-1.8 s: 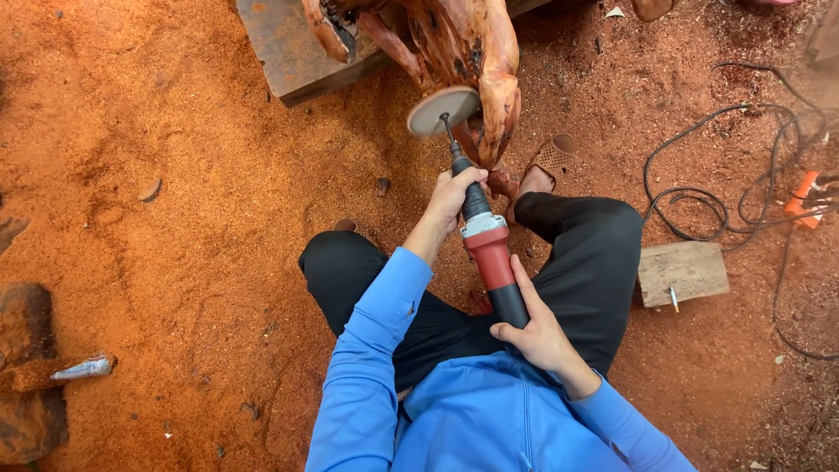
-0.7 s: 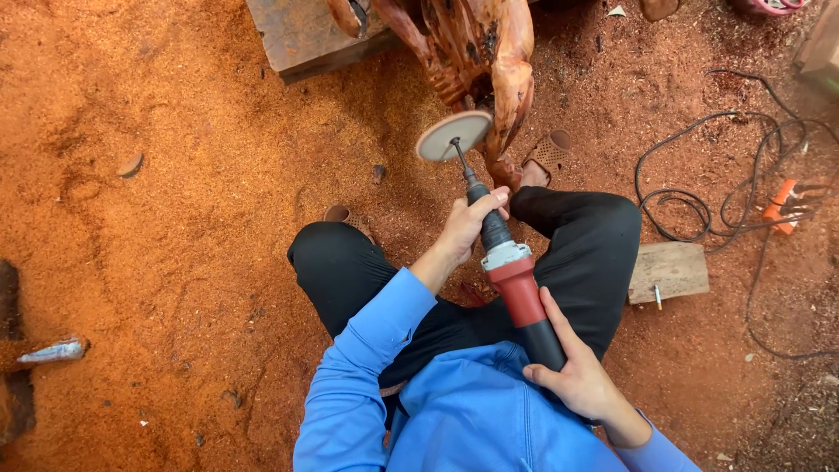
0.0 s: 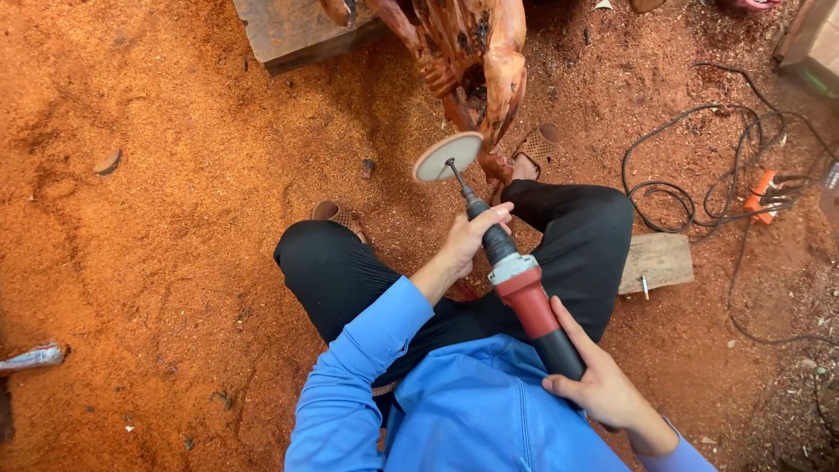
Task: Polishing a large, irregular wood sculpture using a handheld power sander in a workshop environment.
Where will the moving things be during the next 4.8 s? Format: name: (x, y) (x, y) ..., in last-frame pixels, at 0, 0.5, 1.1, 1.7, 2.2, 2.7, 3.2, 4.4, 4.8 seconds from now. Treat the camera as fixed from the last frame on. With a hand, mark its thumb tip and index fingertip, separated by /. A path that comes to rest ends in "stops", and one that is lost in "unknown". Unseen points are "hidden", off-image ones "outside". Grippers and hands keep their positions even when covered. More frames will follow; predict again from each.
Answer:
red and black power sander with disc: (515, 274) (526, 282) (519, 207) (504, 167) (516, 157) (514, 145) (511, 142) (504, 141) (499, 125)
left hand: (507, 210)/(509, 213) (514, 220)/(515, 235) (517, 133)/(521, 152) (488, 83)/(493, 114) (502, 77)/(510, 108) (500, 66)/(501, 93) (500, 63)/(518, 99) (488, 64)/(501, 95) (478, 49)/(493, 82)
right hand: (544, 381)/(555, 298) (559, 384)/(564, 301) (539, 322)/(558, 234) (542, 291)/(547, 194) (556, 289)/(564, 201) (555, 278)/(562, 193) (552, 274)/(560, 189) (549, 271)/(554, 184) (549, 254)/(551, 166)

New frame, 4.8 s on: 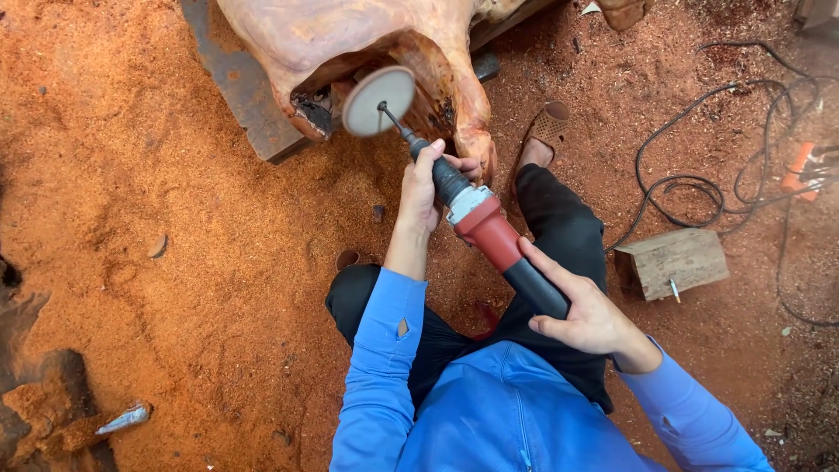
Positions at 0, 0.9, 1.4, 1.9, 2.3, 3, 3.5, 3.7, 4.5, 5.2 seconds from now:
red and black power sander with disc: (472, 208) (499, 168) (509, 211) (508, 147) (509, 144) (504, 150) (494, 159) (500, 164) (489, 170) (464, 185)
left hand: (442, 142)/(463, 165) (449, 114)/(491, 120) (453, 154)/(472, 168) (456, 105)/(481, 106) (455, 96)/(483, 104) (454, 101)/(474, 109) (451, 106)/(471, 114) (456, 110)/(480, 114) (447, 120)/(482, 120) (432, 142)/(444, 147)
right hand: (535, 322)/(524, 243) (621, 265)/(580, 173) (666, 236)/(619, 220) (603, 208)/(617, 125) (603, 199)/(621, 120) (590, 212)/(615, 136) (569, 235)/(595, 162) (572, 244)/(601, 169) (548, 259)/(569, 188) (509, 280)/(530, 221)

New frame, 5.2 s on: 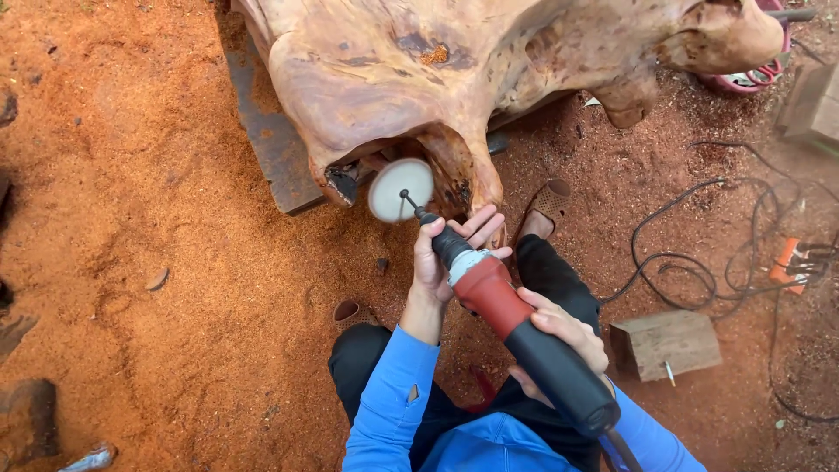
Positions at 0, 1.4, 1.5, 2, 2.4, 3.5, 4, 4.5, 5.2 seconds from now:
red and black power sander with disc: (473, 270) (478, 275) (479, 277) (486, 290) (494, 292) (503, 300) (505, 304) (505, 298) (509, 293)
left hand: (446, 223)/(456, 229) (449, 224)/(463, 234) (451, 226)/(463, 237) (456, 237)/(467, 244) (469, 233)/(487, 249) (475, 233)/(494, 252) (475, 240)/(494, 258) (474, 235)/(495, 255) (476, 226)/(494, 246)
right hand: (513, 372)/(536, 318) (506, 376)/(537, 328) (506, 380)/(537, 332) (512, 393)/(542, 343) (512, 401)/(550, 358) (521, 404)/(553, 374) (519, 416)/(556, 380) (519, 405)/(557, 371) (525, 399)/(561, 369)

